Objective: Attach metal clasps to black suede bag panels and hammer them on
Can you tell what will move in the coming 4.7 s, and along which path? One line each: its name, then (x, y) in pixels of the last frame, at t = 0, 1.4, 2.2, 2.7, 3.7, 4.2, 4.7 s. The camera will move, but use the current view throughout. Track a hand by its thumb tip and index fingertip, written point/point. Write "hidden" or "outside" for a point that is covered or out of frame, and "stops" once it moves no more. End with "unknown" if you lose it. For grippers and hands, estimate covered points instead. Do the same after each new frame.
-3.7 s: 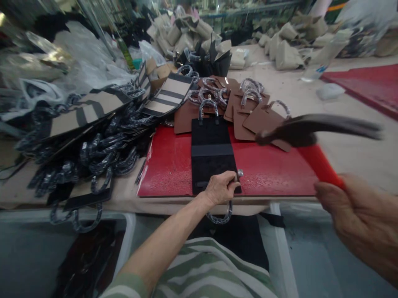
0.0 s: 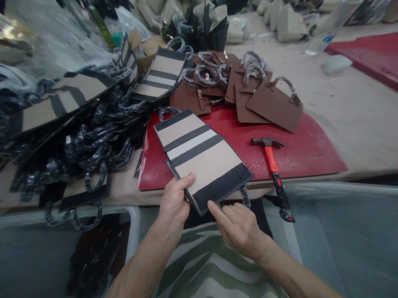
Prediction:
black suede bag panel with handles and striped beige backing: (197, 153) (195, 167) (195, 153) (197, 132) (210, 142) stops
silver pronged punch: (175, 175) (201, 214) (199, 171) (198, 143) (170, 153) stops
left hand: (195, 174)/(192, 165) (210, 192)/(205, 178) (213, 178)/(204, 165) (214, 141)/(206, 148) (177, 160)/(170, 159) (208, 176)/(208, 175) (194, 182)/(206, 181)
right hand: (221, 216)/(209, 203) (231, 219)/(226, 210) (237, 196)/(236, 181) (255, 168)/(255, 184) (233, 172)/(229, 168) (233, 173)/(230, 171) (235, 177)/(231, 178)

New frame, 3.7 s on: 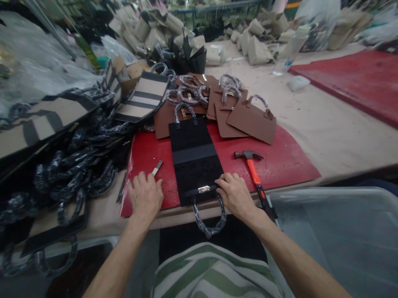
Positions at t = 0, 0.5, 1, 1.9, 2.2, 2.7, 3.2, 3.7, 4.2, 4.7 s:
flat dark steel chisel: (123, 187) (123, 187) (123, 187) (123, 187) (123, 187) (120, 178) (118, 179) (128, 182) (182, 180) (185, 184)
left hand: (161, 180)/(154, 179) (194, 194)/(194, 192) (179, 201)/(192, 200) (156, 182)/(160, 180) (116, 179)/(118, 179) (127, 183)/(121, 185) (123, 187)/(120, 188) (134, 184)/(133, 176) (190, 181)/(184, 178) (192, 186)/(192, 181)
right hand: (218, 187)/(215, 183) (218, 188)/(216, 186) (220, 192)/(217, 194) (217, 196)/(213, 186) (217, 195)/(212, 185) (216, 194)/(212, 185) (217, 195)/(213, 186) stops

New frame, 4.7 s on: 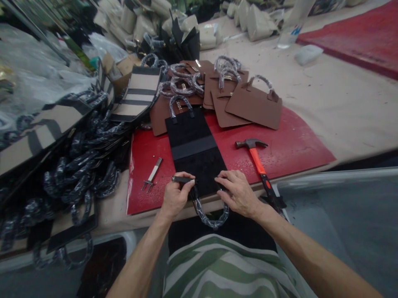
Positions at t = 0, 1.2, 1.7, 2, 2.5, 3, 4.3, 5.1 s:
claw hammer with orange and black handle: (262, 172) (262, 172) (261, 177) (263, 182) (269, 188) (265, 188) hidden (267, 175)
flat dark steel chisel: (183, 180) (192, 182) (197, 184) (200, 183) (191, 186) (194, 184) (202, 181) (197, 186)
left hand: (192, 181)/(192, 177) (200, 183)/(199, 181) (202, 185)/(203, 183) stops
right hand: (219, 191)/(215, 181) (224, 189)/(219, 178) (258, 177)/(260, 170) (253, 172)/(253, 173) (255, 177)/(261, 182) (255, 177)/(258, 182) unknown

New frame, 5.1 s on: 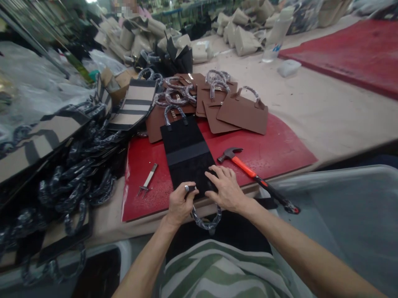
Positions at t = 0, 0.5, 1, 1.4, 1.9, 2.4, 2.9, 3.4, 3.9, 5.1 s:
claw hammer with orange and black handle: (256, 177) (256, 177) (256, 177) (256, 177) (256, 177) (255, 181) (265, 157) (303, 171) (244, 170) (242, 167)
flat dark steel chisel: (190, 189) (178, 185) (188, 186) (190, 184) (193, 184) (196, 182) (199, 180) (201, 181) (200, 181) (137, 168)
left hand: (195, 189)/(196, 185) (189, 186)/(190, 182) (196, 185)/(196, 182) (197, 185)/(199, 183) (199, 186)/(200, 182) (200, 185)/(201, 183) (201, 185)/(202, 183) (201, 186)/(202, 183) (201, 186)/(202, 183) (143, 171)/(140, 175)
right hand: (207, 190)/(206, 174) (206, 192)/(205, 174) (207, 192)/(205, 173) (207, 192)/(205, 173) (207, 193)/(206, 173) (253, 184)/(256, 183) (253, 165)/(257, 180) (264, 186)/(264, 198) (238, 168)/(237, 164) (207, 188)/(204, 171)

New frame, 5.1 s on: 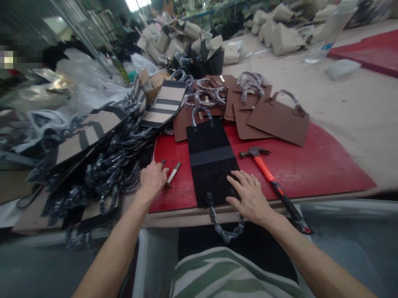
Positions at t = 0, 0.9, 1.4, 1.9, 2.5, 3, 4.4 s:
claw hammer with orange and black handle: (273, 181) (273, 181) (273, 181) (273, 181) (273, 181) (273, 181) (280, 187)
thin round metal punch: (153, 157) (153, 157) (141, 182) (134, 180) (212, 182) (215, 183) (221, 189)
left hand: (168, 169)/(164, 171) (140, 183)/(142, 185) (143, 187)/(143, 189) (139, 178)/(137, 181) (213, 182)/(215, 184) (215, 184)/(218, 186) (221, 191)/(224, 191)
right hand: (229, 195)/(228, 178) (227, 193)/(227, 176) (226, 192)/(226, 176) (228, 196)/(227, 178) (229, 197)/(227, 178) (228, 197)/(228, 178) (270, 184)/(269, 184)

